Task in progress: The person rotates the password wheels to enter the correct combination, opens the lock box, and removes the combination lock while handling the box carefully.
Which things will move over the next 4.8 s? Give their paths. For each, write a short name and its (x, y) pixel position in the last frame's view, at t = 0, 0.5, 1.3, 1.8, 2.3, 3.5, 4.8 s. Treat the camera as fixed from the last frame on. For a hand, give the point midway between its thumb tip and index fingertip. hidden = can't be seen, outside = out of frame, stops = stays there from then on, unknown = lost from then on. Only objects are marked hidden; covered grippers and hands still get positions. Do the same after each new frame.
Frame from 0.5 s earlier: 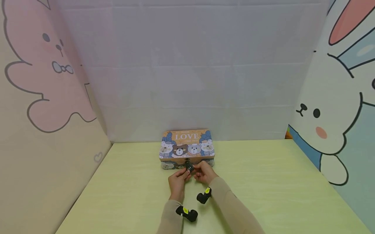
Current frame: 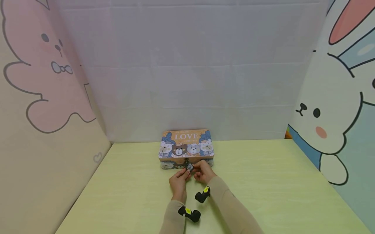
small black combination padlock: (190, 167) (189, 167) (193, 169) (201, 171) (213, 176) (241, 202) (247, 216)
left hand: (188, 170) (187, 170) (191, 171) (198, 172) (209, 176) (238, 203) (243, 218)
right hand: (192, 166) (192, 166) (195, 168) (204, 169) (216, 176) (244, 203) (249, 218)

